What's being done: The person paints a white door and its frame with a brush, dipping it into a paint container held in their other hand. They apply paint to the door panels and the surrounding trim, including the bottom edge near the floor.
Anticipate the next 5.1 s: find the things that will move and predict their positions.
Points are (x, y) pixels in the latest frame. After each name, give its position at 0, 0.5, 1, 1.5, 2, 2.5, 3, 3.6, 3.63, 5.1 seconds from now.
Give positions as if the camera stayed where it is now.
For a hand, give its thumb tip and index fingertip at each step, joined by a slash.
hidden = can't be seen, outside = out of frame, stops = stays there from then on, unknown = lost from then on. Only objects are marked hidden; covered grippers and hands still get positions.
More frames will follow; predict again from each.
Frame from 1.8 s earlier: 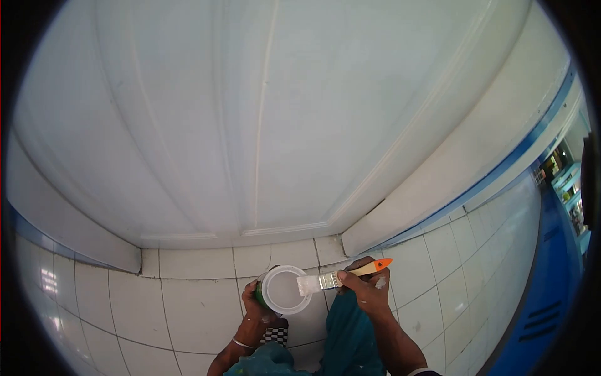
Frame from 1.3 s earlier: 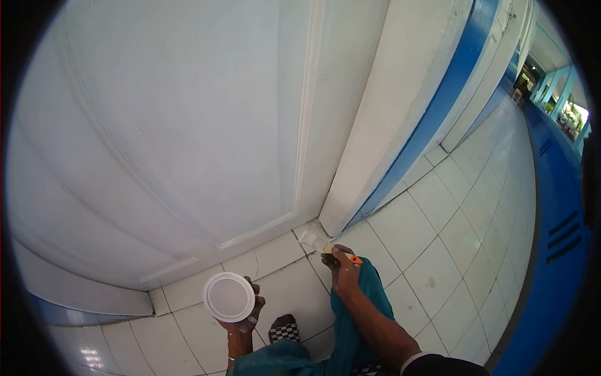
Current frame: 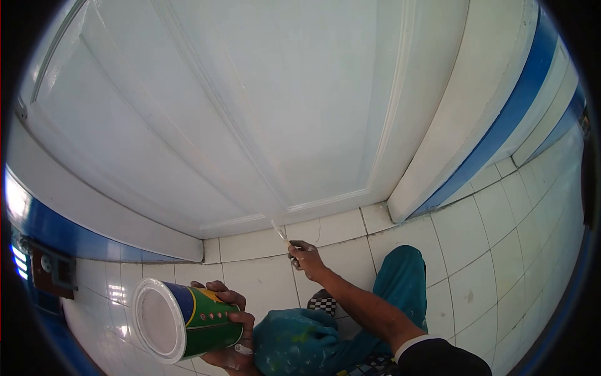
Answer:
green paint can: (185, 320) (191, 316) (192, 320) (192, 318) (194, 316) (193, 315) (191, 314) (190, 316) (190, 316) (199, 306)
paintbrush with orange-tipped handle: (285, 239) (286, 242) (280, 236) (273, 240) (274, 241) (341, 233) (270, 246) (280, 239) (274, 241) (326, 224)
left hand: (178, 319)/(192, 282) (185, 315)/(196, 278) (186, 309)/(194, 278) (188, 305)/(197, 275) (191, 306)/(200, 276) (189, 296)/(197, 269) (189, 295)/(197, 268) (189, 292)/(197, 267) (189, 292)/(197, 267) (196, 298)/(207, 267)
right hand: (288, 247)/(288, 243) (290, 250)/(288, 242) (283, 245)/(282, 237) (278, 248)/(277, 239) (278, 248)/(277, 239) (334, 237)/(339, 228) (268, 251)/(269, 241) (274, 245)/(278, 237) (271, 247)/(275, 238) (326, 232)/(324, 225)

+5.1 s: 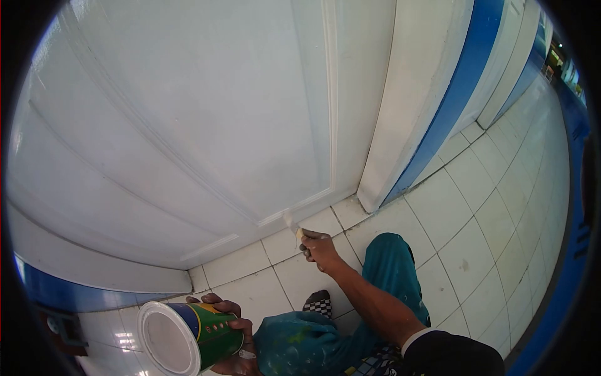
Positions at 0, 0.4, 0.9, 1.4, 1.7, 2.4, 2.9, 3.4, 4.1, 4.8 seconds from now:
paintbrush with orange-tipped handle: (298, 230) (307, 222) (311, 219) (352, 210) (312, 223) (349, 210) (257, 259) (351, 211) (341, 220) (292, 240)
left hand: (185, 330)/(188, 299) (183, 331)/(187, 298) (187, 323)/(191, 296) (188, 329)/(196, 296) (188, 316)/(193, 292) unknown
right hand: (299, 239)/(296, 232) (310, 226)/(307, 220) (308, 223)/(306, 216) (345, 217)/(347, 209) (303, 230)/(301, 231) (346, 220)/(350, 211) (265, 261)/(263, 253) (346, 220)/(350, 212) (332, 228)/(336, 219) (292, 247)/(291, 238)

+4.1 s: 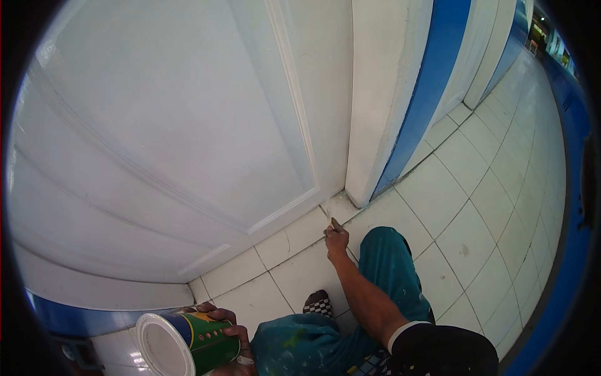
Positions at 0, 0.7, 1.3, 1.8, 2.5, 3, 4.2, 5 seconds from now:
green paint can: (187, 344) (186, 345) (190, 338) (192, 333) (190, 330) (191, 328) (211, 259) (264, 253)
paintbrush with orange-tipped handle: (331, 218) (283, 243) (316, 227) (342, 201) (345, 193) (346, 176) (392, 252) (204, 255)
left hand: (184, 332)/(185, 308) (182, 328)/(184, 303) (186, 327)/(189, 303) (187, 341)/(195, 300) (187, 328)/(194, 296) (187, 321)/(192, 292) (184, 269)/(211, 239) (218, 260)/(254, 232)
right hand: (323, 227)/(326, 218) (284, 250)/(283, 242) (319, 232)/(319, 225) (341, 206)/(340, 202) (343, 198)/(342, 190) (343, 193)/(346, 179) (414, 282)/(388, 250) (197, 278)/(206, 256)

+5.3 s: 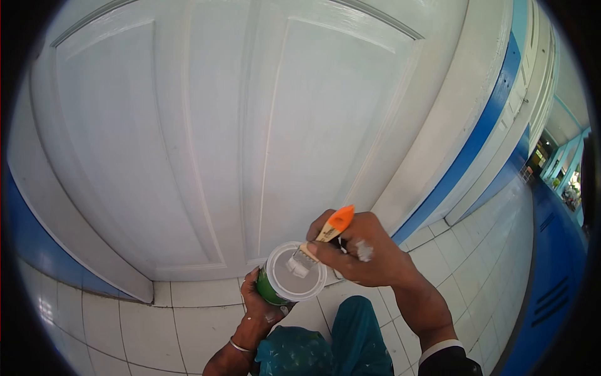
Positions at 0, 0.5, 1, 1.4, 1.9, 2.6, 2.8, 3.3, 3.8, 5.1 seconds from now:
green paint can: (291, 274) (280, 259) (271, 238) (245, 275) (240, 277) (257, 273) (242, 276) (268, 274) (272, 277) (265, 275)
paintbrush with orange-tipped handle: (318, 243) (352, 224) (354, 267) (356, 248) (363, 250) (337, 272) (340, 267) (394, 215) (340, 270) (415, 184)
left hand: (255, 268)/(283, 260) (238, 250)/(270, 243) (265, 235)/(293, 224) (247, 257)/(267, 247) (245, 258)/(264, 247) (247, 267)/(273, 249) (244, 258)/(264, 247) (263, 266)/(287, 247) (266, 266)/(292, 249) (259, 269)/(283, 249)
right hand: (309, 249)/(313, 245) (359, 213)/(356, 216) (355, 267)/(355, 267) (358, 248)/(357, 247) (361, 244)/(363, 243) (338, 269)/(341, 270) (340, 262)/(342, 262) (396, 211)/(394, 209) (342, 266)/(342, 266) (419, 181)/(415, 177)

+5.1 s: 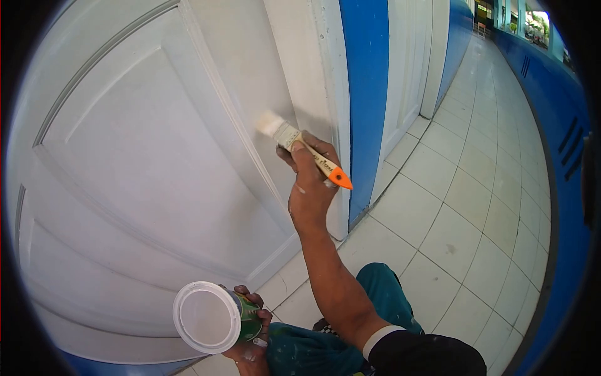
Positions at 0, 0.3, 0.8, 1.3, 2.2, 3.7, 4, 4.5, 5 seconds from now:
green paint can: (215, 318) (214, 319) (216, 318) (217, 319) (221, 311) (254, 288) (260, 289) (257, 289) (239, 294)
paintbrush with orange-tipped handle: (302, 149) (317, 222) (290, 158) (313, 223) (300, 179) (232, 280) (210, 286) (225, 257) (336, 199)
left hand: (205, 317)/(220, 287) (206, 316)/(218, 287) (201, 320)/(219, 289) (201, 324)/(221, 293) (198, 320)/(225, 289) (217, 308)/(246, 271) (221, 305)/(252, 273) (218, 306)/(247, 272) (221, 312)/(245, 276)
right hand: (301, 144)/(300, 138) (316, 219)/(316, 214) (271, 150)/(275, 145) (310, 218)/(312, 215) (293, 177)/(297, 173) (233, 294)/(210, 252) (214, 321)/(204, 298) (215, 288)/(217, 256) (350, 189)/(348, 181)

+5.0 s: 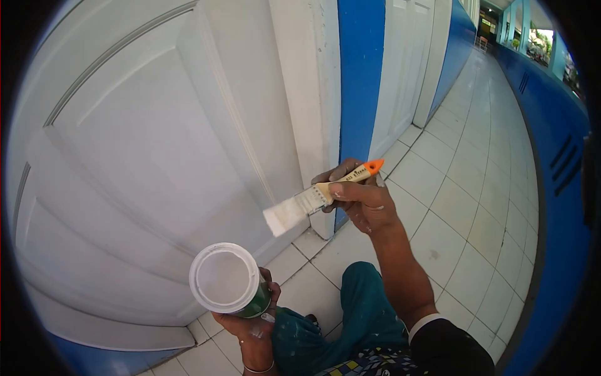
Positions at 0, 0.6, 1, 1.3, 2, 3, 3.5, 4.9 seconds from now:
green paint can: (229, 280) (208, 315) (207, 318) (211, 317) (207, 315) (213, 314) (217, 312) (212, 310)
paintbrush with orange-tipped handle: (322, 195) (311, 241) (314, 234) (314, 243) (318, 239) (303, 252) stops
left hand: (212, 296)/(235, 263) (207, 312)/(215, 282) (203, 309)/(215, 283) (211, 305)/(219, 283) (204, 308)/(215, 281) (211, 302)/(221, 279) (210, 308)/(223, 280) (208, 303)/(221, 275)
right hand: (335, 187)/(334, 179) (311, 240)/(314, 239) (315, 233)/(317, 231) (311, 238)/(313, 236) (319, 238)/(321, 236) (304, 246)/(304, 246) (305, 245)/(305, 245) (314, 248)/(310, 249)

